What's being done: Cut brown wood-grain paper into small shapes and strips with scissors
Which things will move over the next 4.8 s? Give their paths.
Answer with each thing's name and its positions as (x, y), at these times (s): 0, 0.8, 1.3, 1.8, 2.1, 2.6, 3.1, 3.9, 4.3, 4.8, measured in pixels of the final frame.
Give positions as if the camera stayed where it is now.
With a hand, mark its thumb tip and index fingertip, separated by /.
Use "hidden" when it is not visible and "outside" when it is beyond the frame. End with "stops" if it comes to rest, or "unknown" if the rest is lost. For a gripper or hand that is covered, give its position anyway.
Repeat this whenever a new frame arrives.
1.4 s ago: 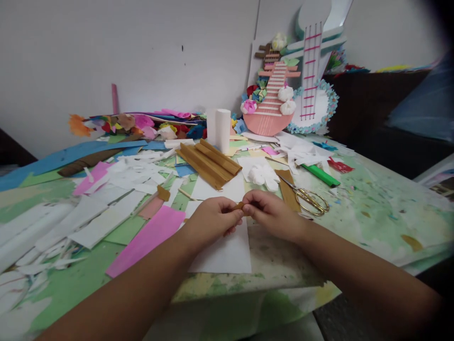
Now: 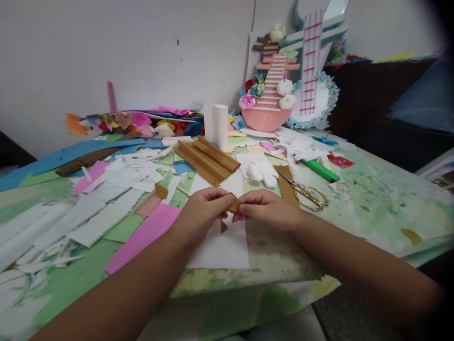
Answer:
gold-handled scissors: (303, 190) (303, 190) (299, 189) (299, 190) (309, 186) (235, 169) (229, 189) (227, 191) stops
small brown wood-grain paper piece: (235, 205) (238, 210) (216, 184) (203, 181) (201, 180) (201, 177) (203, 176) (207, 179) (207, 180) (209, 186)
left hand: (236, 196)/(236, 202) (239, 201)/(238, 202) (219, 179)/(214, 179) (203, 171)/(199, 167) (202, 171)/(198, 168) (202, 171)/(195, 164) (208, 173)/(201, 173) (212, 179)/(205, 182) (212, 179)/(203, 183) (211, 175)/(214, 180)
right hand: (238, 210)/(235, 219) (238, 199)/(238, 207) (290, 187)/(302, 192) (298, 194)/(306, 199) (303, 183)/(309, 192) (229, 181)/(236, 185) (222, 206)/(227, 195) (220, 208)/(237, 204) (220, 205)/(233, 204) (221, 205)/(227, 203)

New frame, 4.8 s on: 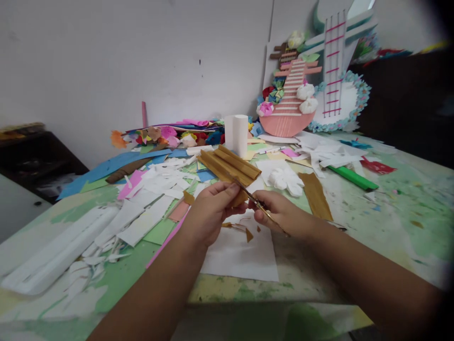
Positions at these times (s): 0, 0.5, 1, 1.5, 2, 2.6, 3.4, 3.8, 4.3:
gold-handled scissors: (258, 205) (259, 207) (258, 205) (258, 207) (264, 189) (269, 184) (259, 195) (259, 194) (258, 201)
small brown wood-grain paper piece: (238, 196) (238, 199) (239, 198) (237, 199) (243, 195) (248, 196) (248, 213) (248, 214) (239, 191)
left hand: (241, 186)/(242, 190) (238, 187)/(242, 196) (239, 187)/(243, 200) (239, 187)/(242, 200) (242, 189)/(241, 185) (251, 200)/(246, 193) (251, 210)/(247, 208) (253, 211)/(249, 211) (237, 185)/(237, 186)
right hand: (251, 215)/(254, 213) (250, 217)/(252, 214) (250, 216)/(254, 217) (247, 217)/(260, 221) (249, 205)/(252, 199) (256, 197)/(258, 192) (254, 208)/(254, 206) (253, 207)/(253, 204) (246, 211)/(259, 206)

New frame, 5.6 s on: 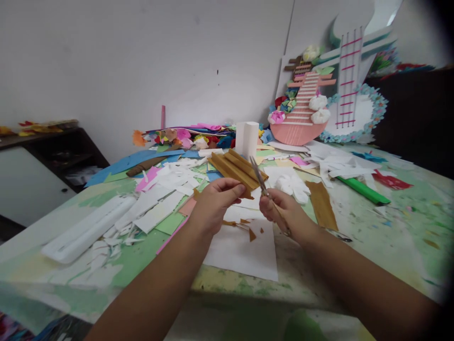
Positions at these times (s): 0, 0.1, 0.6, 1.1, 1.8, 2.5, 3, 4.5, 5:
gold-handled scissors: (266, 192) (270, 189) (272, 189) (272, 191) (276, 190) (273, 191) (274, 188) stops
small brown wood-grain paper piece: (245, 192) (247, 194) (252, 198) (256, 198) (256, 199) (254, 197) (253, 194) (261, 204) (256, 210)
left hand: (245, 187)/(242, 188) (247, 189)/(244, 189) (250, 191)/(246, 189) (256, 197)/(252, 196) (253, 199)/(254, 196) (256, 198)/(254, 199) (257, 199)/(256, 196) (254, 208)/(264, 212) (262, 208)/(257, 199)
right hand: (257, 197)/(264, 209) (265, 192)/(262, 205) (257, 202)/(260, 200) (255, 204)/(263, 200) stops

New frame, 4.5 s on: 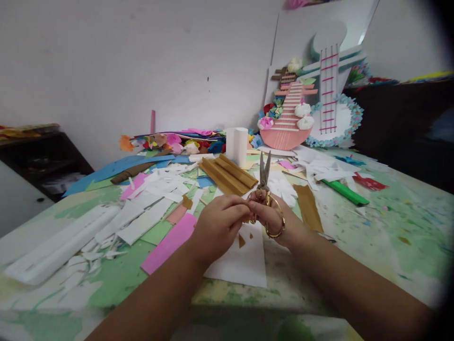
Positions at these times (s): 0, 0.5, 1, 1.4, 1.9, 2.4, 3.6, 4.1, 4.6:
gold-handled scissors: (264, 191) (264, 193) (249, 209) (250, 210) (250, 209) (249, 211) (246, 213) stops
small brown wood-grain paper piece: (249, 209) (244, 216) (235, 202) (236, 203) (234, 202) (230, 195) (225, 190) (224, 192) (222, 195)
left hand: (242, 214)/(252, 218) (249, 213)/(245, 205) (237, 195)/(238, 198) (238, 195)/(241, 201) (236, 194)/(238, 198) (228, 189)/(225, 188) (229, 190)/(224, 188) (233, 197)/(233, 196) (227, 191)/(227, 199)
right hand: (248, 204)/(252, 205) (245, 209)/(253, 204) (238, 219)/(249, 215) (237, 217)/(251, 217) (239, 214)/(255, 220) (238, 216)/(250, 221) (235, 220)/(245, 225) (235, 220)/(250, 226) (235, 222)/(251, 228)

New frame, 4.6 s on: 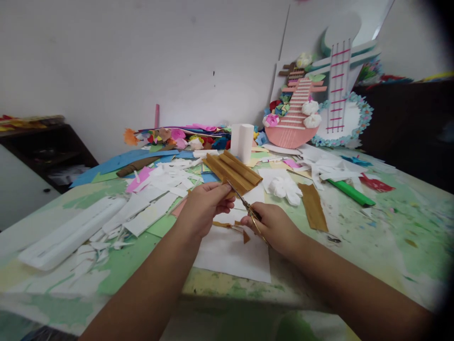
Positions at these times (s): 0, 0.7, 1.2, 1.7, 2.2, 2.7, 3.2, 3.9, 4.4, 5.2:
gold-handled scissors: (250, 209) (249, 207) (249, 210) (269, 193) (265, 194) (262, 195) (260, 196) (269, 195) (277, 186) (257, 196)
small brown wood-grain paper piece: (229, 190) (229, 191) (237, 200) (243, 202) (248, 200) (244, 199) (225, 184) (250, 198) (254, 192) (236, 190)
left hand: (234, 187)/(234, 194) (233, 187)/(234, 195) (239, 199)/(237, 210) (244, 197)/(247, 206) (244, 207)/(253, 201) (248, 201)/(248, 208) (230, 183)/(230, 183) (251, 198)/(245, 202) (252, 200)/(252, 199) (236, 190)/(233, 194)
right hand: (240, 217)/(256, 224) (240, 219)/(255, 225) (240, 221)/(254, 225) (254, 197)/(260, 205) (248, 206)/(255, 202) (251, 208)/(252, 211) (251, 199)/(254, 211) (251, 201)/(258, 200) (260, 192)/(264, 194) (246, 210)/(254, 212)

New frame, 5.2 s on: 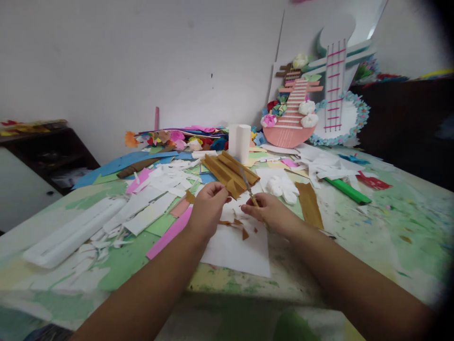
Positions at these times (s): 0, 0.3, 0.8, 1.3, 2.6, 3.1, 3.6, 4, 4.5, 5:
gold-handled scissors: (252, 194) (253, 199) (264, 190) (251, 201) (249, 206) stops
small brown wood-grain paper piece: (231, 189) (228, 189) (245, 202) (229, 189) (229, 192) (227, 191) (225, 192) (226, 192) (223, 195) (220, 196)
left hand: (231, 189)/(228, 192) (226, 192)/(223, 190) (241, 197)/(236, 183) (234, 189)/(233, 187) (238, 191)/(239, 192) (236, 191)/(236, 200) (232, 190)/(233, 196) (230, 186)/(231, 194) (227, 188)/(230, 195) (225, 190)/(226, 196)
right hand: (242, 208)/(249, 210) (240, 206)/(247, 205) (247, 201)/(252, 195) (240, 205)/(248, 209) (236, 209)/(246, 211) (237, 212)/(247, 215) (237, 212)/(252, 217) stops

